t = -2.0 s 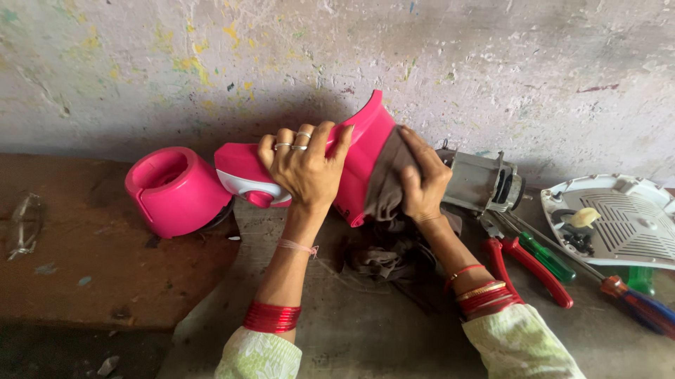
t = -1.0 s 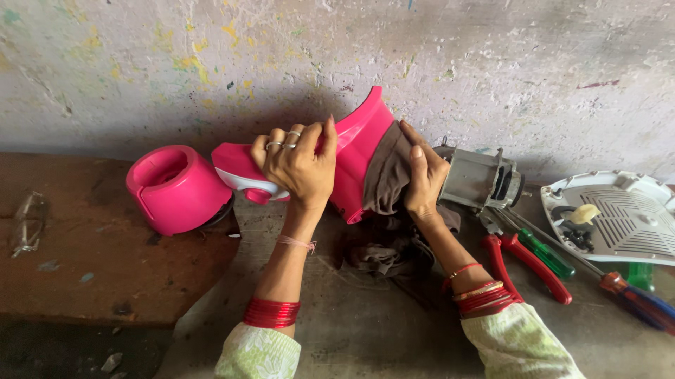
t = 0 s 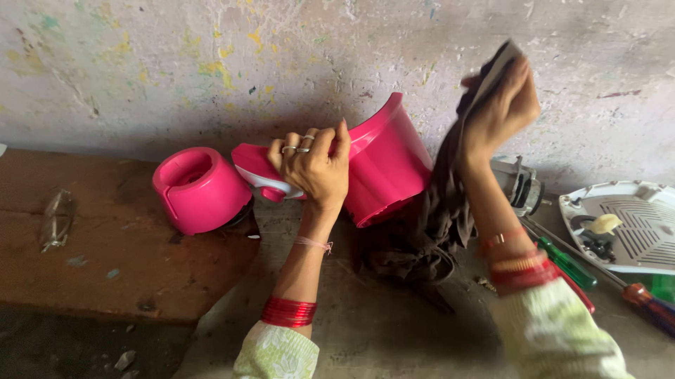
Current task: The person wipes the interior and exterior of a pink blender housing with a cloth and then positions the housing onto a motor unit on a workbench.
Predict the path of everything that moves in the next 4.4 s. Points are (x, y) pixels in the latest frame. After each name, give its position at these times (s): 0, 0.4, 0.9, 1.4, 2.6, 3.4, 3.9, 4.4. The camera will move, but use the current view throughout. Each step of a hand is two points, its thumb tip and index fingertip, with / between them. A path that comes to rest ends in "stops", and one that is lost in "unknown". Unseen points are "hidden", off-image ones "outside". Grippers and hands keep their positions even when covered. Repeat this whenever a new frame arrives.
large pink blender housing with white dial panel: (364, 166) (365, 166) (356, 164) (366, 166) (375, 168) (390, 163) (387, 176) (377, 174)
dark grey-brown cloth: (441, 205) (429, 217) (411, 247) (428, 224) (421, 236) (423, 245) (421, 250) (421, 244)
left hand: (341, 122)/(334, 139) (370, 130)/(336, 140) (353, 122)/(332, 144) (324, 128)/(325, 149) (327, 128)/(327, 152) (356, 134)/(351, 157) (372, 135)/(360, 154) (358, 134)/(360, 159)
right hand: (524, 71)/(489, 72) (416, 108)/(420, 109) (376, 198)/(379, 153) (404, 117)/(415, 103) (432, 135)/(419, 133) (460, 139)/(430, 142) (422, 153)/(433, 122) (380, 184)/(403, 117)

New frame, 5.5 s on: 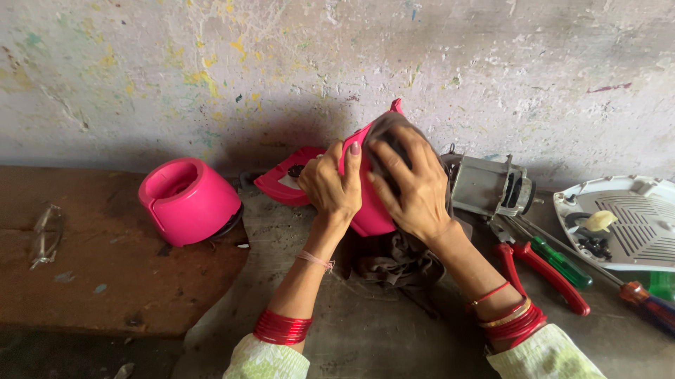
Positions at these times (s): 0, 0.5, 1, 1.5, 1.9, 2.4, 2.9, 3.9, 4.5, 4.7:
dark grey-brown cloth: (403, 247) (404, 249) (406, 242) (413, 235) (406, 244) (411, 241) (402, 250) (409, 245) (396, 251) (396, 242)
left hand: (356, 145)/(346, 162) (362, 148)/(348, 162) (357, 143)/(345, 164) (339, 137)/(344, 159) (341, 134)/(343, 155) (353, 137)/(346, 146) (351, 138)/(339, 155) (337, 132)/(338, 132) (343, 132)/(334, 136) (344, 131)/(337, 136)
right hand: (367, 175)/(375, 139) (362, 176)/(391, 117) (387, 162)/(395, 122) (422, 139)/(418, 141) (383, 168)/(399, 122) (424, 142)/(410, 153) (366, 194)/(374, 136) (420, 155)/(404, 163) (364, 179)/(384, 126) (373, 171)/(393, 120)

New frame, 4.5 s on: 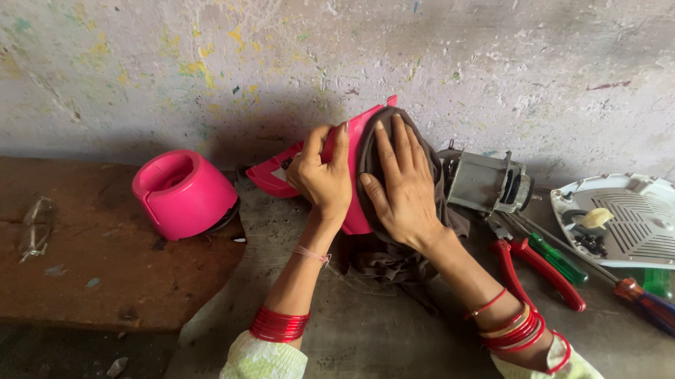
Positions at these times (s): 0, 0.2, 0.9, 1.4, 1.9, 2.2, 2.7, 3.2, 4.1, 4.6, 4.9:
large pink blender housing with white dial panel: (353, 171) (357, 171) (363, 172) (354, 181) (368, 171) (366, 171) (365, 170) (369, 172) (387, 133) (372, 115) (367, 125)
dark grey-brown cloth: (395, 247) (395, 239) (406, 235) (399, 246) (409, 235) (407, 235) (403, 239) (402, 261) (403, 260) (402, 229) (396, 234)
left hand: (343, 125)/(334, 130) (345, 125)/(336, 130) (346, 126)/(337, 130) (344, 127)/(337, 131) (345, 127)/(337, 129) (346, 127)/(337, 129) (348, 127)/(340, 128) (282, 105)/(295, 142) (314, 155)/(320, 111) (303, 145)/(309, 95) (317, 145)/(321, 103)
right hand: (364, 174)/(386, 121) (373, 166)/(394, 114) (409, 146)/(413, 121) (363, 189)/(355, 151) (423, 144)/(404, 147) (406, 146)/(414, 126) (382, 165)/(397, 118) (414, 160)/(390, 170) (432, 169)/(423, 151) (450, 148)/(451, 148) (415, 156)/(403, 146)

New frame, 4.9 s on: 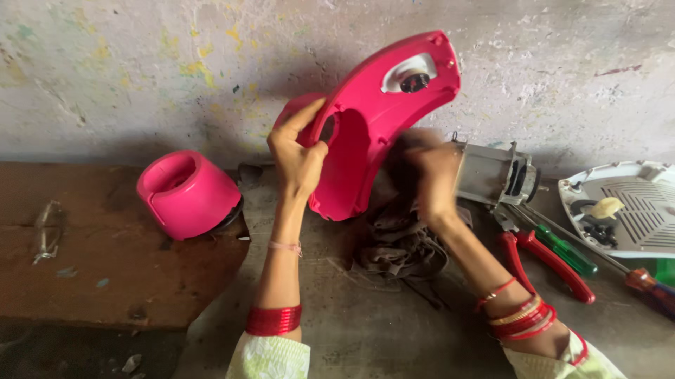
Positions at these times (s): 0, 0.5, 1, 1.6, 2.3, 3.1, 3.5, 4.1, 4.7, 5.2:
large pink blender housing with white dial panel: (369, 121) (367, 118) (360, 109) (364, 113) (366, 117) (364, 117) (362, 115) (366, 117) stops
dark grey-brown cloth: (401, 230) (418, 220) (407, 211) (415, 213) (393, 220) (388, 219) (389, 221) (386, 232) (375, 225) (373, 228)
left hand: (320, 142)/(323, 100) (313, 147)/(314, 107) (317, 132)/(305, 109) (309, 140)/(305, 107) (313, 139)/(307, 105) (319, 139)/(310, 106) (317, 140)/(308, 107) (315, 141)/(311, 105) (320, 124)/(310, 107) (317, 125)/(308, 106)
right hand: (419, 151)/(407, 141) (335, 212)/(348, 166) (381, 143)/(304, 153) (314, 200)/(313, 183) (409, 132)/(403, 120) (381, 147)/(389, 143) (392, 149)/(396, 147) (361, 179)/(371, 169) (315, 177)/(309, 171) (320, 202)/(314, 193)

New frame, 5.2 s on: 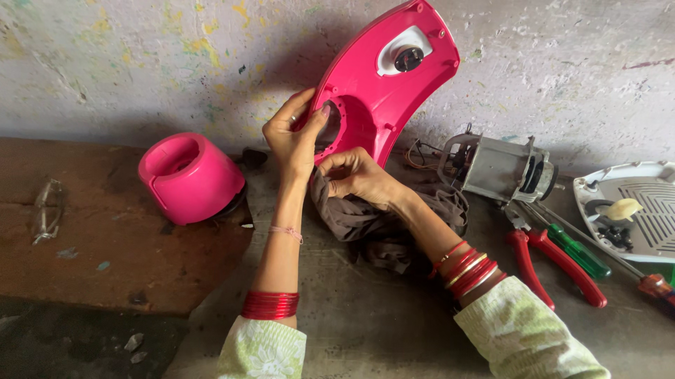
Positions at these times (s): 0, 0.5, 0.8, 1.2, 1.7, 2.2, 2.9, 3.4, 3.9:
dark grey-brown cloth: (378, 221) (380, 223) (377, 223) (415, 210) (397, 230) (404, 223) (403, 222) (397, 231) (395, 232)
right hand: (323, 192)/(317, 182) (334, 185)/(324, 170) (348, 183)/(339, 173) (438, 133)/(424, 115) (371, 203)/(365, 185) (392, 160)/(386, 150) (385, 172)/(380, 163) (358, 205)/(351, 196) (343, 212)/(336, 195)

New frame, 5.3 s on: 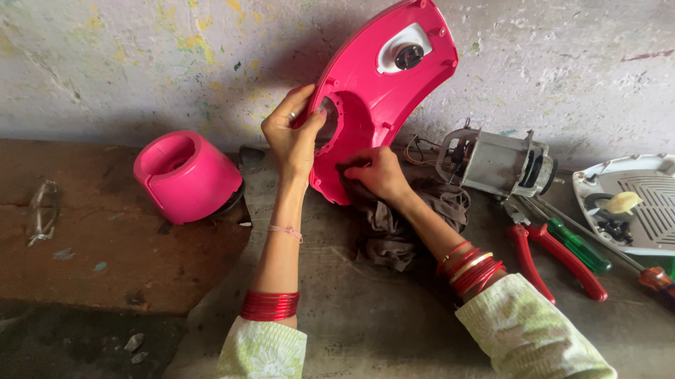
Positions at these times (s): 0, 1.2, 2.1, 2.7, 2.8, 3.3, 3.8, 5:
large pink blender housing with white dial panel: (376, 99) (376, 99) (378, 99) (379, 97) (380, 99) (380, 99) (370, 102) (337, 125)
dark grey-brown cloth: (390, 225) (386, 226) (383, 225) (384, 226) (385, 228) (388, 230) (393, 199) (386, 218)
left hand: (322, 112)/(313, 86) (319, 121)/(315, 88) (313, 125)/(314, 87) (311, 130)/(315, 82) (310, 132)/(317, 82) (313, 130)/(315, 83) (314, 133)/(317, 86) (244, 90)/(253, 78)
right hand: (350, 174)/(346, 162) (325, 170)/(321, 177) (344, 184)/(353, 163) (341, 179)/(352, 158) (330, 187)/(330, 182) (353, 181)/(352, 178) (410, 126)/(409, 109) (355, 177)/(352, 164)

